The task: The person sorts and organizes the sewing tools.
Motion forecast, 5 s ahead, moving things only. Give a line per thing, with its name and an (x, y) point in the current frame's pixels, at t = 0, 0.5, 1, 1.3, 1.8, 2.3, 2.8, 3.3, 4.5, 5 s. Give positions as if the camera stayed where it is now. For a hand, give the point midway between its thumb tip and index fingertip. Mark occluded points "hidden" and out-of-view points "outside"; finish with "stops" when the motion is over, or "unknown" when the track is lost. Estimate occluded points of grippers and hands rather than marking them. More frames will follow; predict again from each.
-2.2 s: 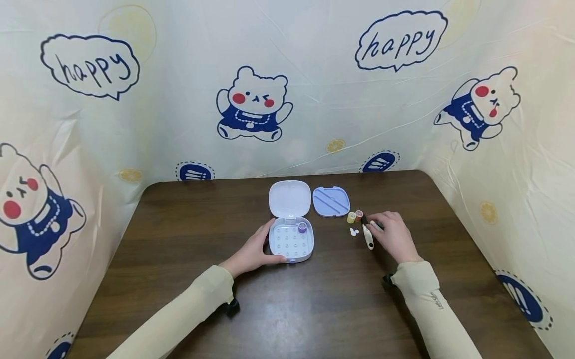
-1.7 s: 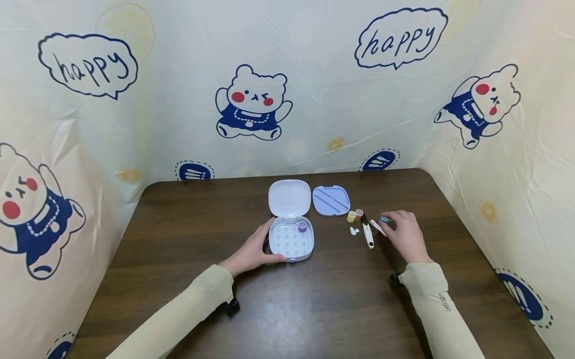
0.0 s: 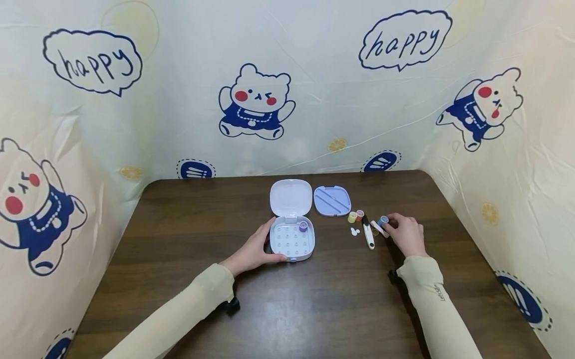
blue thread spool: (383, 221) (384, 221) (382, 220) (378, 221) (366, 224) (356, 223) (342, 222) (328, 222) (301, 226) (296, 227)
right hand: (378, 221) (379, 220) (376, 219) (372, 221) (360, 223) (351, 220) (335, 221) (321, 223) (295, 225) (289, 226)

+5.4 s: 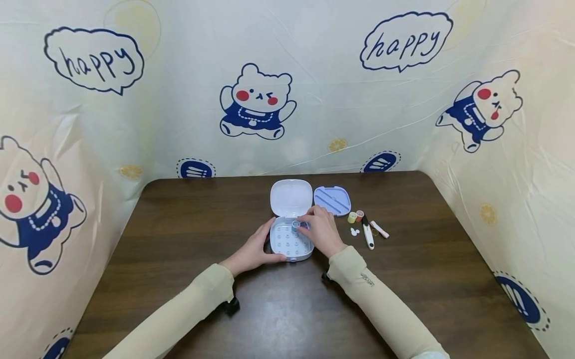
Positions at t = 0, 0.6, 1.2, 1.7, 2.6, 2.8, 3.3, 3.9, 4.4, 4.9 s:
right hand: (288, 225) (289, 226) (289, 226) (296, 223) (320, 221) (326, 221) (342, 219) (351, 216) stops

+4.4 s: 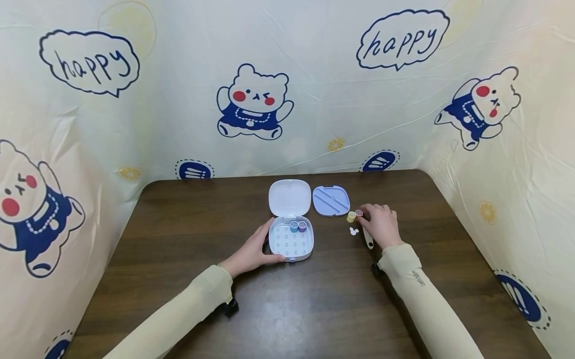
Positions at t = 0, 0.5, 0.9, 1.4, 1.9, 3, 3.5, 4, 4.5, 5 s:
orange thread spool: (358, 214) (359, 214) (359, 216) (359, 219) (356, 220) (339, 221) (328, 222) (318, 223) (308, 223) (302, 223)
right hand: (351, 214) (350, 214) (350, 215) (352, 219) (348, 220) (331, 221) (320, 223) (309, 223) (298, 224) (291, 224)

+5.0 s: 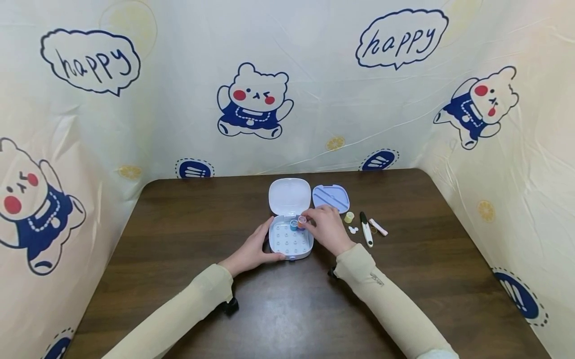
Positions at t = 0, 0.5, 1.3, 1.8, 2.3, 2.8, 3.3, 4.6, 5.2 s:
orange thread spool: (302, 221) (294, 221) (286, 223) stops
right hand: (291, 223) (283, 221) (277, 223) (277, 224) (277, 224) (278, 225) (279, 223) (307, 216) (331, 215)

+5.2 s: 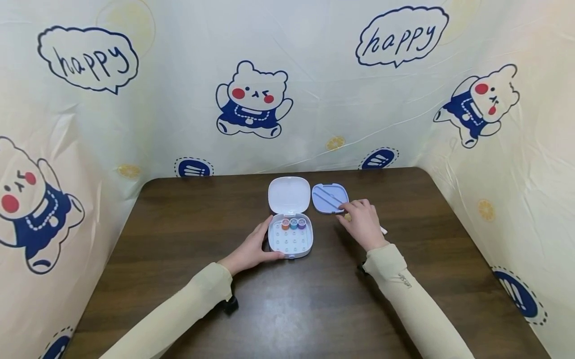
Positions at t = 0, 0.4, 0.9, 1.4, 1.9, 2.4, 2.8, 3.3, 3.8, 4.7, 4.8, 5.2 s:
yellow thread spool: (348, 216) (348, 216) (348, 216) (348, 216) (345, 216) (343, 217) (337, 221) (331, 220) (321, 220) (298, 221) (295, 222) (287, 222)
right hand: (330, 214) (340, 214) (343, 215) (341, 215) (340, 216) (337, 218) (330, 221) (324, 220) (315, 220) (291, 222) (289, 222) (280, 223)

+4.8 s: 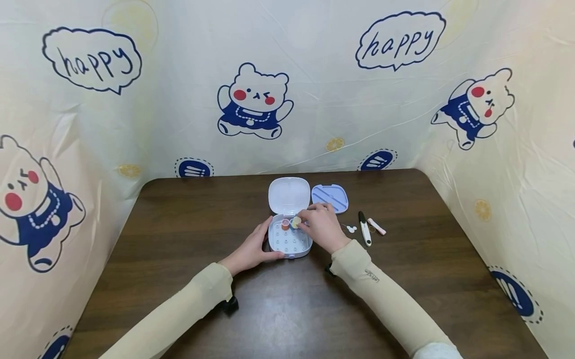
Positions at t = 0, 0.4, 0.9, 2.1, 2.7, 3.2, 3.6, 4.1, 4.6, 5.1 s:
yellow thread spool: (296, 222) (287, 222) (280, 221) stops
right hand: (289, 223) (280, 223) (273, 221) (270, 222) (270, 223) (271, 223) (276, 222) (287, 219) (299, 216) (320, 207)

